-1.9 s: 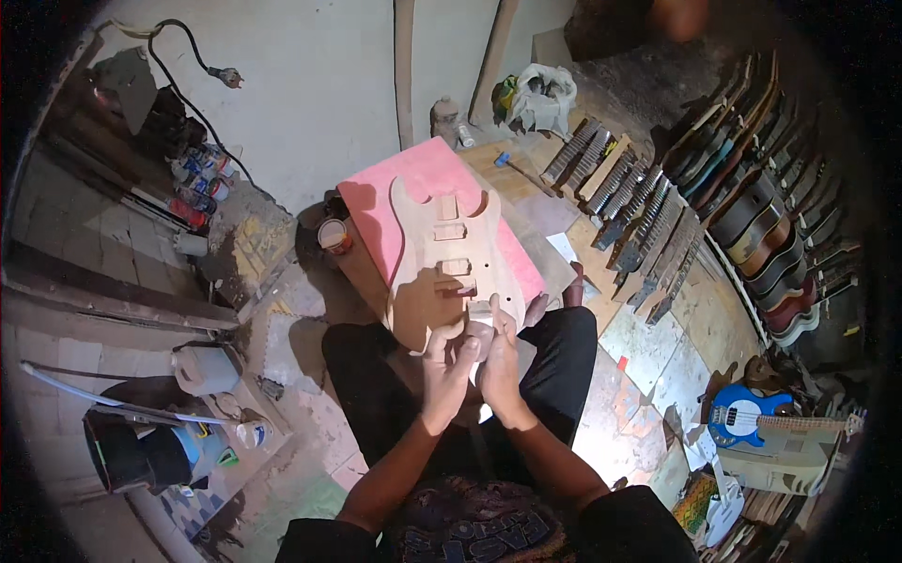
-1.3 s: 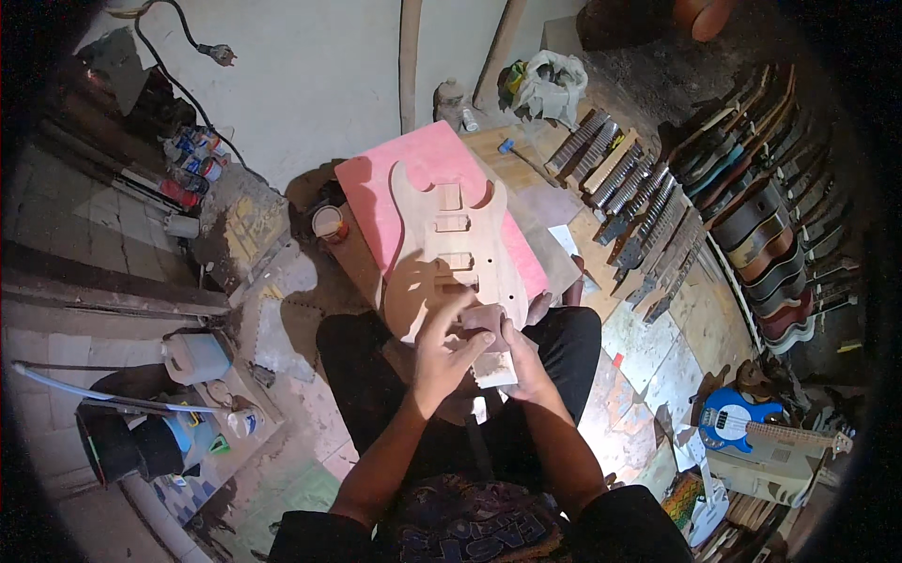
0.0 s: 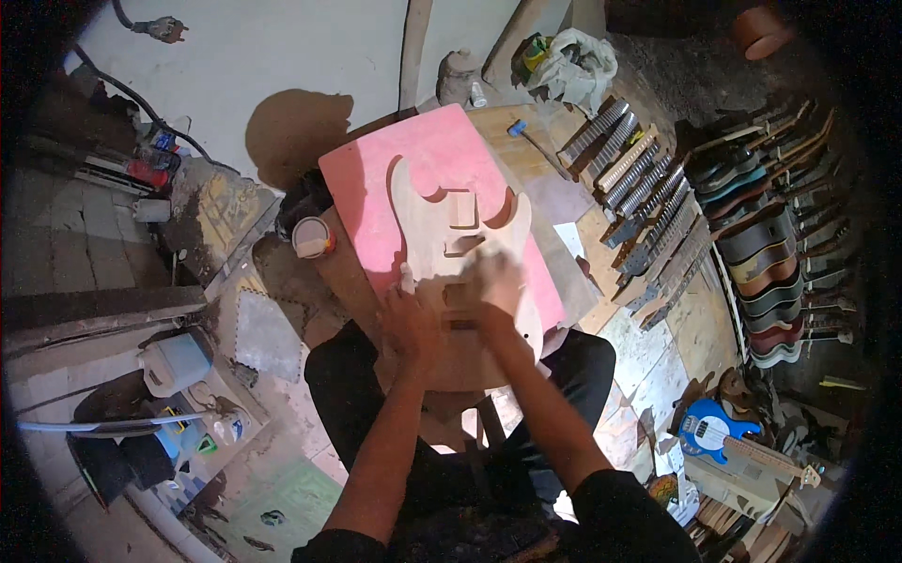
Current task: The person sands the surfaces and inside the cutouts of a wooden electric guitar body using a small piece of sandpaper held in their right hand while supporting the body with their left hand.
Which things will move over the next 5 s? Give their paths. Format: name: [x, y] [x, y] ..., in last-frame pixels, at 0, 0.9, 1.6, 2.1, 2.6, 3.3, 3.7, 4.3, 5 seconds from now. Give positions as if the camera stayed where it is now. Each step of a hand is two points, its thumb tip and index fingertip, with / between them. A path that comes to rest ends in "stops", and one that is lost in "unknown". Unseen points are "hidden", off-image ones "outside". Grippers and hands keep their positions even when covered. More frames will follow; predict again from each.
small sandpaper block: [488, 258] [495, 244] [487, 255] [503, 213] [504, 230] [494, 292] [503, 323] [524, 201] [496, 256]
left hand: [415, 295]/[398, 285] [415, 296]/[401, 288] [444, 298]/[425, 264] [443, 301]/[422, 266] [448, 298]/[428, 262] [439, 296]/[419, 264] [446, 294]/[428, 261] [445, 298]/[427, 264] [435, 302]/[418, 268]
right hand: [478, 277]/[483, 260] [486, 259]/[490, 241] [489, 270]/[488, 245] [499, 230]/[507, 200] [501, 254]/[507, 228] [490, 319]/[490, 290] [506, 345]/[503, 319] [517, 225]/[523, 192] [500, 277]/[505, 255]

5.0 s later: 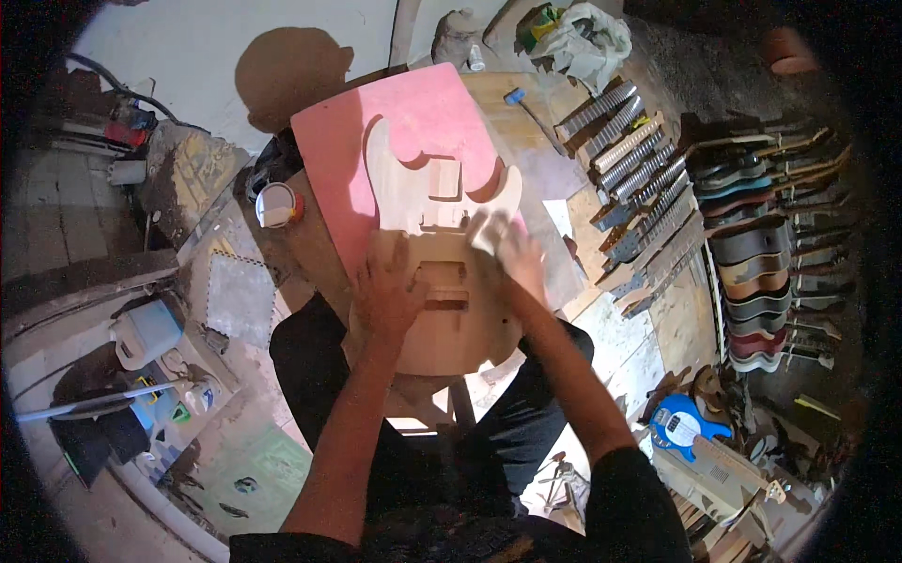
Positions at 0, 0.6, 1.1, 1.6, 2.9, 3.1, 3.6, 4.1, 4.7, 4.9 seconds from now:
small sandpaper block: [490, 232] [498, 188] [494, 192] [517, 191] [509, 223] [487, 274] [488, 265] [492, 285] [501, 237] [473, 357]
left hand: [418, 276]/[403, 237] [427, 275]/[406, 235] [431, 275]/[415, 237] [432, 275]/[414, 234] [436, 271]/[417, 232] [421, 274]/[400, 236] [423, 272]/[406, 234] [428, 272]/[409, 236] stops
right hand: [492, 256]/[500, 232] [500, 214]/[489, 186] [494, 209]/[491, 184] [517, 216]/[520, 193] [508, 242]/[512, 216] [492, 284]/[496, 262] [497, 283]/[493, 265] [495, 304]/[490, 287] [506, 260]/[504, 239] [481, 360]/[477, 349]

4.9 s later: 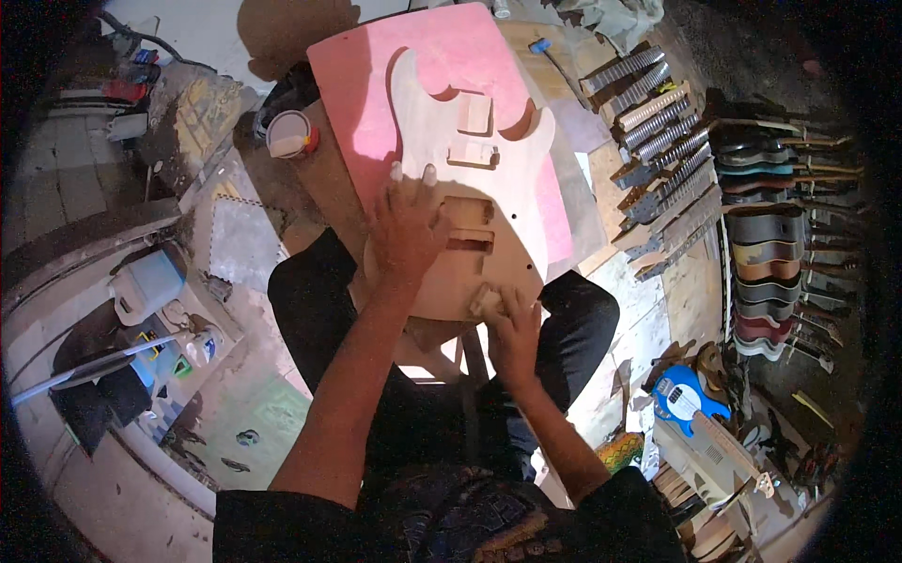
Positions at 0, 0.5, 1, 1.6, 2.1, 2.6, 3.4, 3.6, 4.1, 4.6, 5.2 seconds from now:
small sandpaper block: [488, 301] [511, 281] [528, 257] [537, 190] [528, 216] [534, 251] [549, 116] [520, 190] [509, 223] [493, 275] [505, 227]
right hand: [496, 305]/[492, 292] [514, 285]/[513, 272] [525, 276]/[525, 259] [536, 225]/[540, 207] [533, 238]/[534, 219] [537, 260]/[541, 241] [550, 136]/[552, 130] [522, 207]/[531, 189] [512, 244]/[520, 222] [500, 273]/[496, 251] [500, 240]/[499, 217]

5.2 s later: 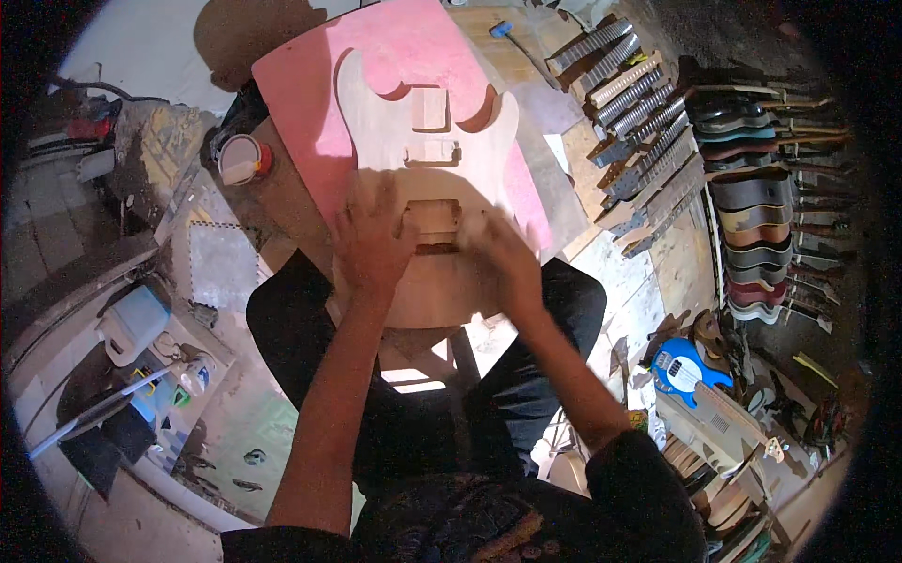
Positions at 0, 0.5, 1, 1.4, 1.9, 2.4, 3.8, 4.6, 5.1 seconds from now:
small sandpaper block: [479, 228] [571, 145] [569, 212] [574, 213] [571, 220] [545, 219] [547, 243] stops
left hand: [407, 218]/[384, 175] [414, 226]/[407, 183] [490, 148]/[496, 102] [502, 223]/[503, 173] [489, 283]/[497, 224] [495, 248]/[499, 178] [488, 338]/[485, 283] [415, 329]/[401, 277] [425, 345]/[438, 297]
right hand: [474, 242]/[472, 218] [564, 156]/[579, 138] [571, 219]/[579, 208] [579, 218]/[586, 208] [566, 223]/[579, 212] [543, 227]/[556, 215] [544, 247]/[557, 235] [541, 249]/[553, 238] [550, 242]/[550, 234]

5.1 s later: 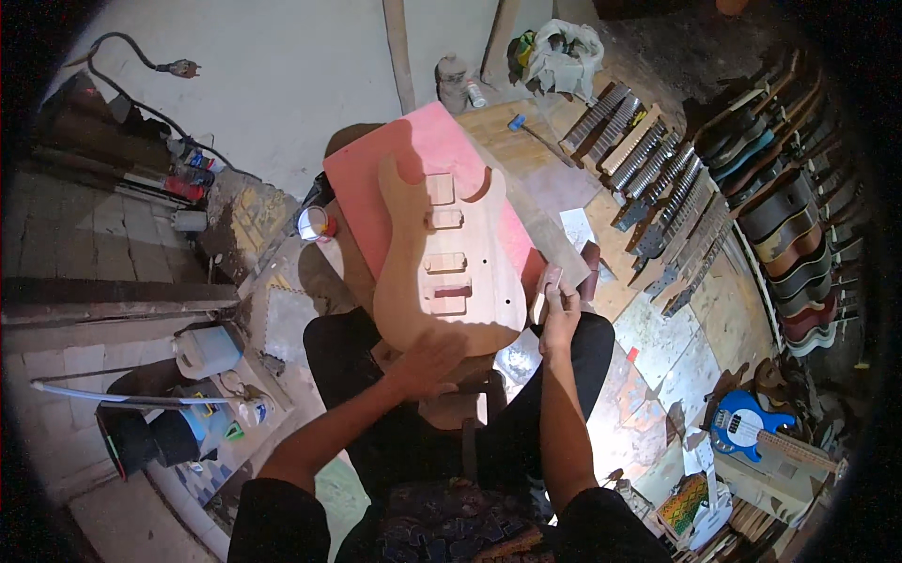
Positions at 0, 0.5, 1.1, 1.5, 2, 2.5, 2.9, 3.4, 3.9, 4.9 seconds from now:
unfinished wooden electric guitar body: [447, 259] [447, 259] [447, 259] [446, 262] [475, 244] stops
small sandpaper block: [547, 289] [554, 286] [545, 292] [536, 298] [570, 229] [480, 312] [494, 304] [494, 297] [518, 284] [546, 268]
left hand: [451, 385]/[461, 341] [401, 319]/[376, 298] [454, 356]/[456, 327] [411, 286]/[380, 275] [451, 294]/[435, 290] [467, 279]/[447, 229] [474, 282]/[452, 227] unknown
right hand: [552, 286]/[554, 282] [557, 285]/[563, 279] [553, 287]/[555, 282] [544, 296]/[545, 296] [572, 231]/[572, 227] [486, 315]/[493, 308] [496, 306]/[504, 303] [499, 308]/[505, 302] [515, 296]/[518, 288] [543, 278]/[546, 278]

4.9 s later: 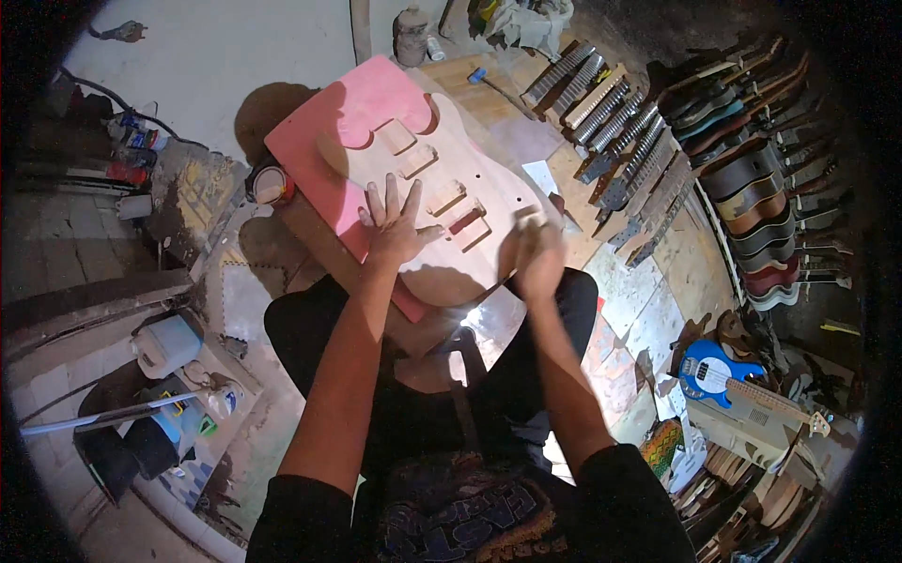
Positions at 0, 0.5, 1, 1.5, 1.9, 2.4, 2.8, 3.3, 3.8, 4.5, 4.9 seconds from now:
small sandpaper block: [528, 220] [488, 262] [480, 262] [521, 233] [519, 238] [545, 222] [540, 215] [514, 240] [478, 258] [523, 231] [517, 238]
right hand: [526, 230]/[528, 230] [490, 271]/[494, 265] [487, 271]/[490, 266] [516, 254]/[521, 245] [513, 258]/[521, 247] [539, 233]/[549, 219] [528, 234]/[531, 232] [513, 250]/[520, 242] [485, 276]/[490, 258] [518, 250]/[526, 233] [508, 267]/[516, 256]

